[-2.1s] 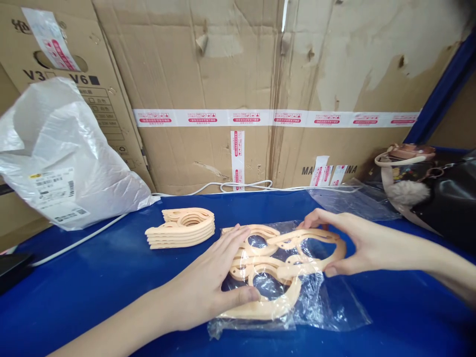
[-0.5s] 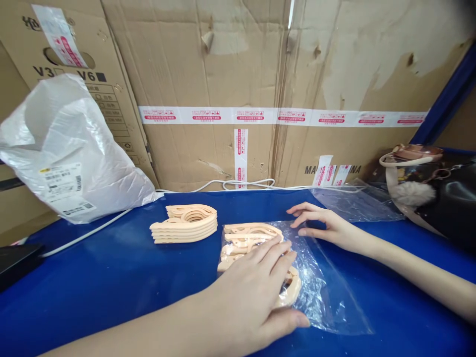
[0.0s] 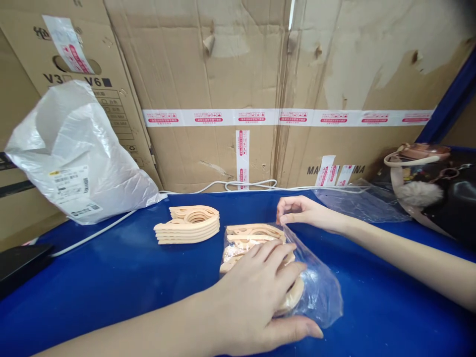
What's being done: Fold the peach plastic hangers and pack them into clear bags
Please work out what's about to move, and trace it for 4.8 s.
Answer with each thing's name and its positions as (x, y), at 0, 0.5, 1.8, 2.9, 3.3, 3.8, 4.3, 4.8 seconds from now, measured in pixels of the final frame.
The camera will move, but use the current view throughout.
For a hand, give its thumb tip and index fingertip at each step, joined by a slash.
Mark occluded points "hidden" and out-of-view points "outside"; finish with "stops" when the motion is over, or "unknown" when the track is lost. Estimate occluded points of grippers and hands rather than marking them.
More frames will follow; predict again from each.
clear bag filled with peach hangers: (271, 270) (259, 261) (247, 203) stops
clear plastic bag: (361, 204) (361, 204) (361, 204) (333, 253) (315, 286) (296, 290) (294, 286) (293, 298)
left hand: (324, 337)/(310, 268) (301, 285)/(313, 282) (275, 238)/(269, 214) (268, 263)/(259, 224) (281, 309)/(280, 256) (260, 342)/(261, 252) (235, 324)/(234, 245) (227, 345)/(232, 247)
right hand: (279, 221)/(282, 219) (257, 225)/(255, 209) (253, 201)/(250, 194) unknown

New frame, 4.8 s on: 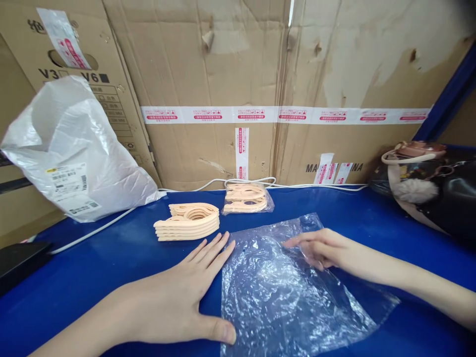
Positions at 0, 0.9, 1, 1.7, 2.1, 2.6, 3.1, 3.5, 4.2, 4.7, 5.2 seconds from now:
clear plastic bag: (294, 288) (296, 292) (297, 293) (294, 291) (294, 293) (289, 290) (284, 281) (276, 286) (283, 287) stops
peach folding hanger: (190, 213) (190, 213) (190, 213) (190, 213) (190, 213) (190, 213) (190, 213) (192, 213) (257, 233) (266, 243) (279, 258)
left hand: (228, 336)/(232, 242) (232, 333)/(230, 243) (232, 333)/(230, 243) (236, 340)/(230, 241) (230, 333)/(230, 236) (238, 267)/(236, 225) (219, 243)/(228, 211) (192, 215)/(197, 198) (246, 256)/(261, 208) (262, 272)/(260, 216) (273, 286)/(267, 225)
right hand: (299, 243)/(282, 248) (299, 238)/(304, 240) (300, 240)/(313, 242) (301, 300)/(266, 266) (306, 321)/(267, 256) (303, 308)/(268, 255) (337, 302)/(297, 239) (326, 301)/(293, 246) (294, 230)/(285, 222) (292, 236)/(284, 221) (292, 293)/(279, 224)

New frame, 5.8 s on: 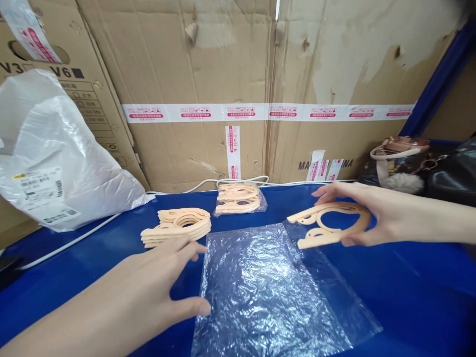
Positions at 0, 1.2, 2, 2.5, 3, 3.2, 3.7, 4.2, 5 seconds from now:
peach folding hanger: (331, 225) (250, 251) (243, 253) (241, 251) (244, 249) (245, 248) (246, 247) (242, 249) (242, 249)
peach folding hanger: (180, 221) (180, 221) (180, 221) (180, 221) (180, 221) (180, 221) (180, 221) (182, 219) (234, 239)
left hand: (209, 302)/(206, 252) (206, 303)/(220, 250) (205, 299)/(210, 290) (226, 268)/(227, 241) (231, 270)/(234, 231) (235, 269)/(229, 241) (233, 270)/(231, 235) (216, 253)/(221, 211) (224, 261)/(232, 212)
right hand: (340, 231)/(318, 200) (282, 258)/(273, 222) (283, 257)/(271, 220) (282, 253)/(269, 217) (285, 256)/(270, 220) (285, 255)/(271, 220) (285, 254)/(271, 218) (290, 241)/(277, 216) (290, 236)/(277, 217)

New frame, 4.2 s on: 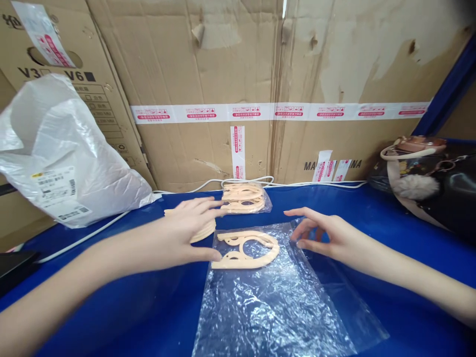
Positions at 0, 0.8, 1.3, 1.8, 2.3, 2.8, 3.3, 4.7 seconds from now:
peach folding hanger: (187, 218) (239, 239) (268, 271) (275, 271) (347, 239) (331, 262) (312, 288) (260, 302)
left hand: (221, 253)/(226, 211) (229, 261)/(238, 213) (264, 312)/(261, 234) (272, 311)/(269, 238) (240, 342)/(250, 281) (235, 347)/(245, 260) (242, 351)/(244, 262) (247, 338)/(255, 273)
right hand: (296, 243)/(283, 217) (296, 239)/(283, 219) (291, 254)/(277, 228) (297, 325)/(266, 236) (358, 260)/(331, 208) unknown

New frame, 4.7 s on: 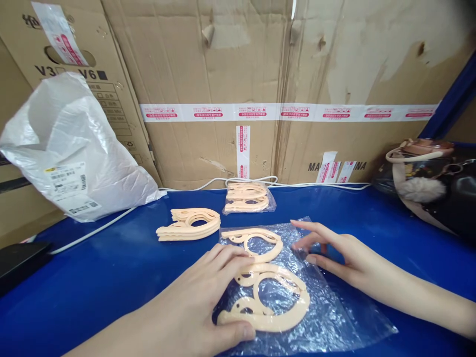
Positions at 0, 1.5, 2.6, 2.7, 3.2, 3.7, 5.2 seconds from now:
left hand: (255, 330)/(262, 269) (250, 329)/(254, 257) (246, 332)/(255, 261) (245, 336)/(253, 260) (240, 353)/(255, 264) (195, 238)/(201, 199) unknown
right hand: (308, 255)/(290, 224) (307, 298)/(283, 228) (309, 309)/(281, 238) (307, 312)/(279, 241) (310, 313)/(280, 240) (311, 252)/(295, 220) (303, 246)/(288, 232)

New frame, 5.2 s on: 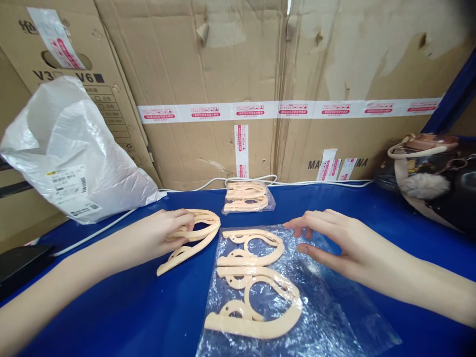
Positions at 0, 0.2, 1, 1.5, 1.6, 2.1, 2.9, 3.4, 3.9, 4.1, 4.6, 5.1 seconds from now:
peach folding hanger: hidden hidden (274, 246) (279, 252) (280, 252) (274, 262) (277, 266) (282, 265) (275, 270) (273, 269) (270, 266) (294, 233)
right hand: (300, 245)/(285, 231) (300, 245)/(285, 230) (288, 243)/(278, 221) (290, 250)/(281, 230) (290, 244)/(283, 225) (292, 256)/(276, 235) (293, 296)/(267, 254) (294, 290)/(272, 260) (289, 298)/(265, 251) (286, 310)/(265, 249) (286, 298)/(265, 244) (302, 260)/(289, 213)

